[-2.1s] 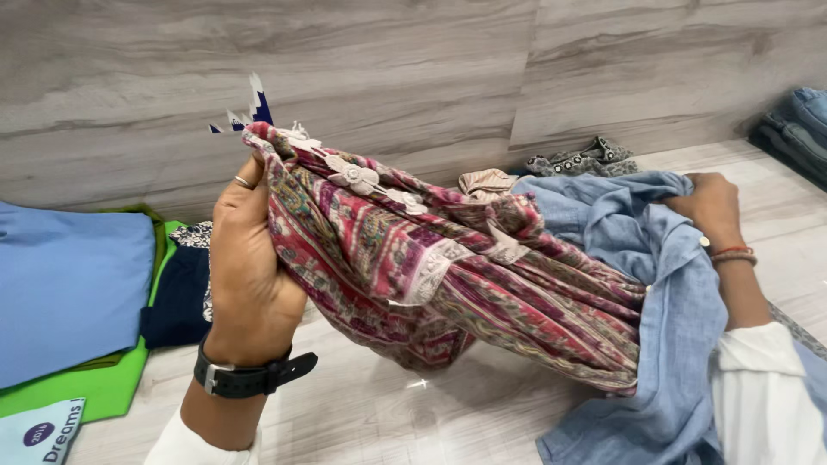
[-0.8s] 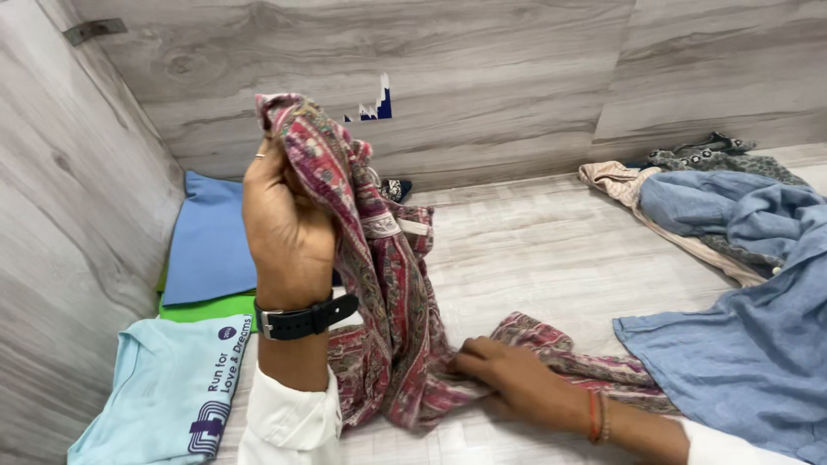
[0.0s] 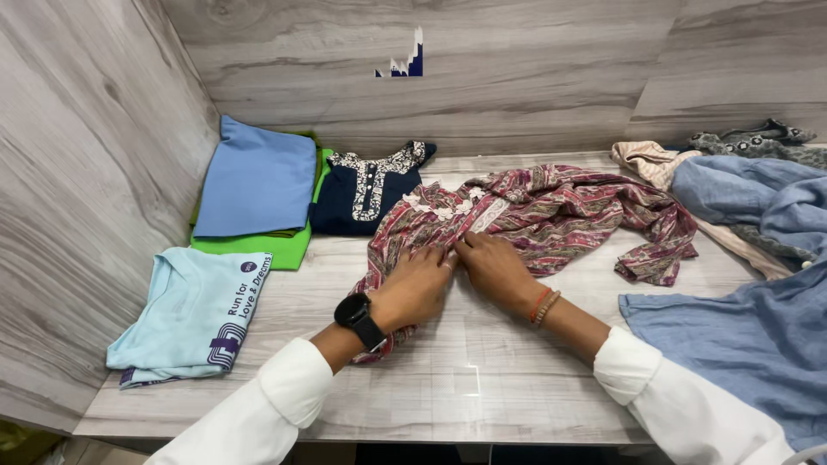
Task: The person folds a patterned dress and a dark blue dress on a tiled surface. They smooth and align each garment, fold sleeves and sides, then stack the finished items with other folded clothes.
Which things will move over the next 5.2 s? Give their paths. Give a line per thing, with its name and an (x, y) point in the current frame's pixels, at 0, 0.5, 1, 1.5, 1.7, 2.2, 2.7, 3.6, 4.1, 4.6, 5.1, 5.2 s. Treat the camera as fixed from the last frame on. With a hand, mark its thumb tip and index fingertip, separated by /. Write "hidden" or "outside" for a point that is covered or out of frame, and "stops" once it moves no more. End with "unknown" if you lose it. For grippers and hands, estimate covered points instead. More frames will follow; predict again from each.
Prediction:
pink striped patterned dress: (523, 220) (527, 230) (393, 269) (428, 261) (445, 245) (480, 195) (466, 214) (471, 226) (470, 228) (460, 234) (456, 228) (455, 224)
left hand: (446, 281)/(451, 251) (414, 247)/(434, 235) (209, 173)/(200, 155) (132, 97)/(116, 95) (270, 47)/(254, 42) (468, 248)/(454, 205) (462, 265)/(455, 236) (324, 182)/(314, 188) (310, 77)/(283, 38) (336, 272)/(329, 257) (349, 270)/(348, 277) (346, 264)/(347, 270)
right hand: (460, 265)/(466, 253) (459, 276)/(465, 250) (691, 176)/(667, 143) outside (700, 76)/(683, 76) (482, 214)/(491, 184) (488, 223)/(500, 192) (403, 347)/(399, 340) (322, 321)/(320, 309) (348, 301)/(348, 303) (356, 244)/(348, 240) (352, 242)/(349, 239)

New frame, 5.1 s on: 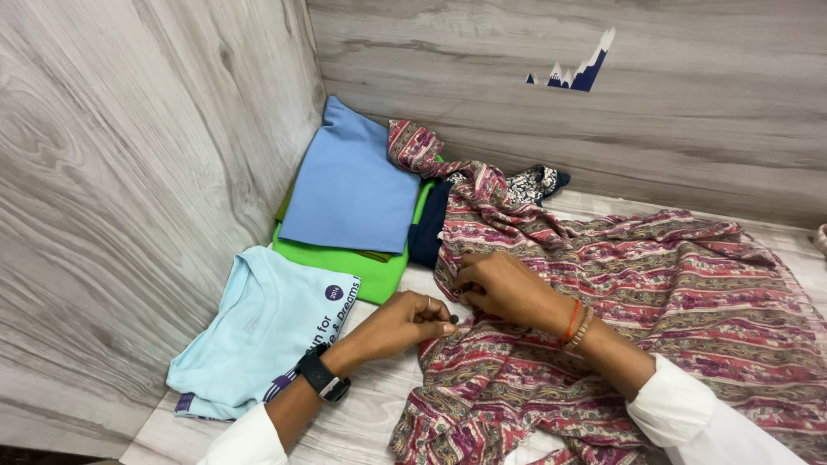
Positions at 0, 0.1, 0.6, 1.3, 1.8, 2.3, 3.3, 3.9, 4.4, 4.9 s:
left hand: (451, 331)/(447, 337) (449, 321)/(447, 327) (448, 301)/(456, 306) (446, 295)/(456, 297) (449, 300)/(456, 298) (445, 291)/(451, 298) (439, 288)/(452, 297) (443, 292)/(438, 298) (439, 288)/(438, 285) (428, 279)/(435, 276)
right hand: (466, 299)/(457, 290) (461, 293)/(457, 288) (459, 270)/(462, 279) (452, 289)/(445, 283) (461, 300)/(452, 287) (470, 285)/(466, 282) (463, 300)/(465, 293) (454, 289)/(458, 291) (446, 284)/(449, 279) (443, 285)/(442, 273)

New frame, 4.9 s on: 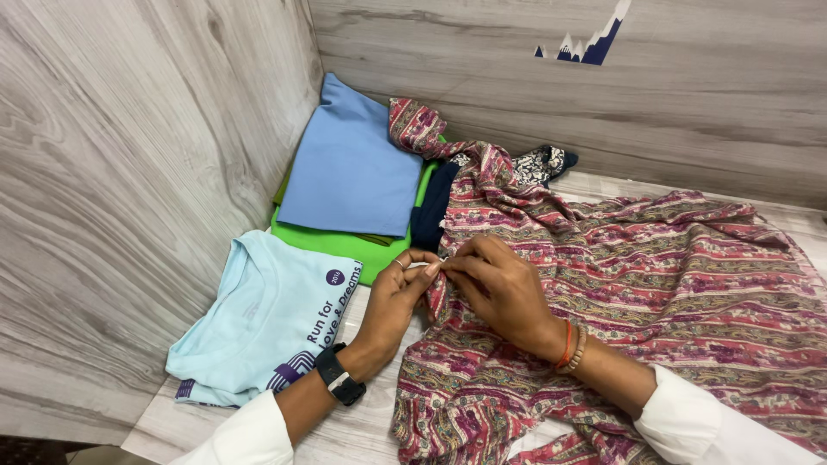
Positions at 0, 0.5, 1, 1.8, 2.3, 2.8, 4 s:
pink striped patterned dress: (618, 300) (616, 299) (625, 320) (684, 406) (642, 358) (631, 280) (680, 309)
left hand: (433, 269)/(440, 266) (438, 272)/(444, 267) (416, 277)/(415, 259) (497, 339)/(453, 281) (505, 214)/(488, 203) (498, 115)/(491, 112) (471, 251)/(474, 258)
right hand: (449, 275)/(449, 263) (453, 284)/(452, 269) (532, 302)/(534, 269) (780, 464)/(774, 416) (719, 248)/(720, 247) (726, 194)/(739, 184) (499, 429)/(492, 398)

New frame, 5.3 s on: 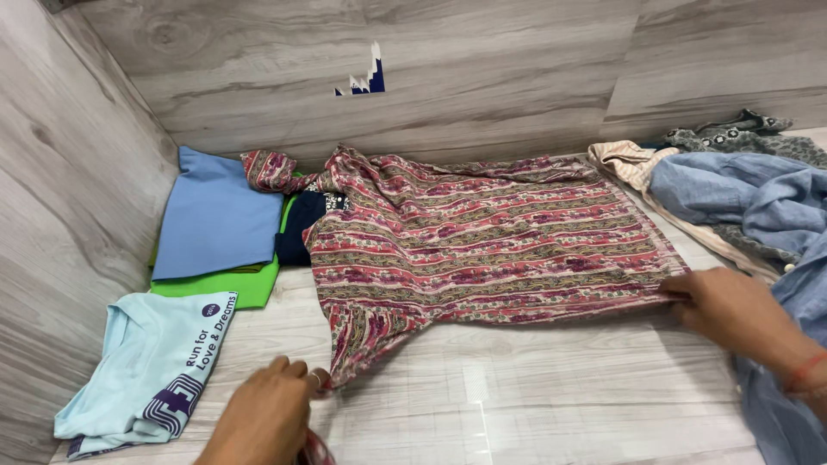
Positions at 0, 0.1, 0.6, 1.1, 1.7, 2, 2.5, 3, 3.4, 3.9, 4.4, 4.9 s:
pink striped patterned dress: (478, 245) (470, 240) (456, 225) (465, 223) (475, 216) (478, 216) (474, 223) (471, 238) (471, 247) (459, 236) (472, 228) (467, 231)
left hand: (293, 408)/(321, 376) (264, 347)/(295, 325) (346, 253)/(321, 224) (333, 290)/(313, 221) (306, 131)/(267, 78) (359, 254)/(333, 257) (315, 282)/(309, 260) (360, 271)/(362, 253) (376, 260)/(377, 252) (424, 289)/(418, 242) (413, 289)/(407, 245) (410, 287)/(402, 244)
right hand: (674, 307)/(663, 290) (680, 273)/(665, 258) (566, 234)/(563, 199) (511, 273)/(508, 237) (512, 270)/(509, 236) (513, 273)/(509, 236) (544, 265)/(531, 256) (571, 246)/(558, 226) (591, 243)/(591, 232) (516, 274)/(513, 230) (531, 230)/(537, 214) (384, 154)/(380, 151)

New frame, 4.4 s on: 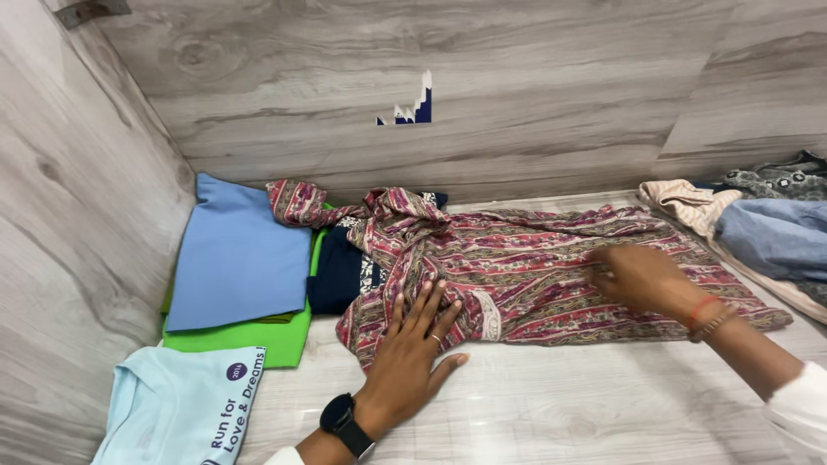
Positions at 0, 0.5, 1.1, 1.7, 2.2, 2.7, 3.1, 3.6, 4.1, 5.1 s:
pink striped patterned dress: (523, 278) (512, 278) (515, 273) (521, 273) (523, 273) (516, 276) (525, 280) (524, 278) (510, 288) (547, 305)
left hand: (465, 355)/(456, 301) (462, 353)/(450, 298) (469, 352)/(423, 284) (463, 350)/(420, 297) (460, 350)/(420, 301) (459, 351)/(422, 306) (454, 354)/(417, 310) (453, 299)/(438, 289) (391, 215)/(374, 207) (465, 315)/(461, 266)
right hand: (588, 280)/(590, 261) (420, 188)/(415, 184) (469, 113)/(454, 107) (545, 295)/(543, 278) (582, 245)/(602, 247) (565, 259)/(568, 222) (498, 329)/(490, 280) (571, 238)/(550, 205) (619, 199)/(618, 192) (520, 255)/(515, 220)

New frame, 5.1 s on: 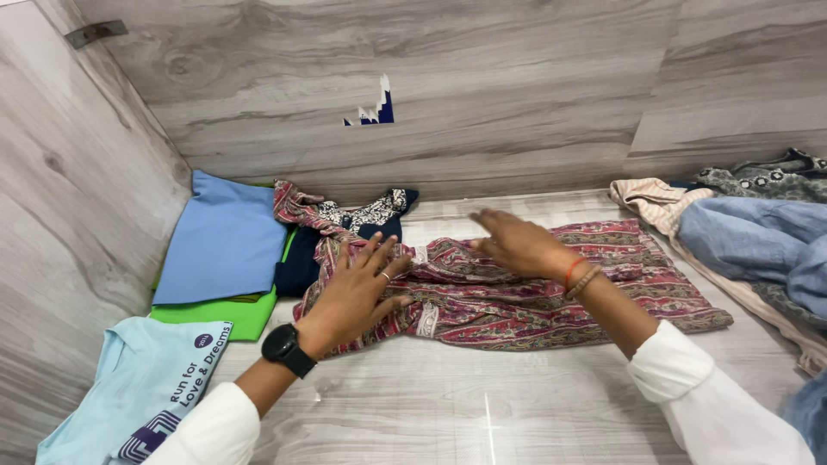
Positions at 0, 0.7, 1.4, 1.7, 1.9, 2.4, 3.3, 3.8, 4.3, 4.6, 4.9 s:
pink striped patterned dress: (491, 294) (482, 289) (461, 281) (459, 296) (482, 287) (477, 297) (487, 296) (489, 292) (495, 288) (488, 292) (485, 281)
left hand: (407, 300)/(407, 255) (407, 310)/(397, 274) (404, 310)/(395, 277) (395, 303)/(405, 283) (404, 330)/(411, 325) (344, 339)/(334, 353) (356, 274)/(325, 302) (340, 223)/(332, 224) (322, 222)/(313, 225) (352, 257)/(351, 233) (359, 274)/(363, 248)
right hand: (472, 246)/(473, 214) (416, 227)/(419, 216) (270, 192)/(274, 186) (317, 254)/(303, 265) (376, 256)/(372, 254) (410, 290)/(413, 287) (387, 304)/(406, 298) (398, 295)/(413, 284) (430, 273)/(436, 267) (410, 288)/(426, 283) (332, 387)/(344, 330)

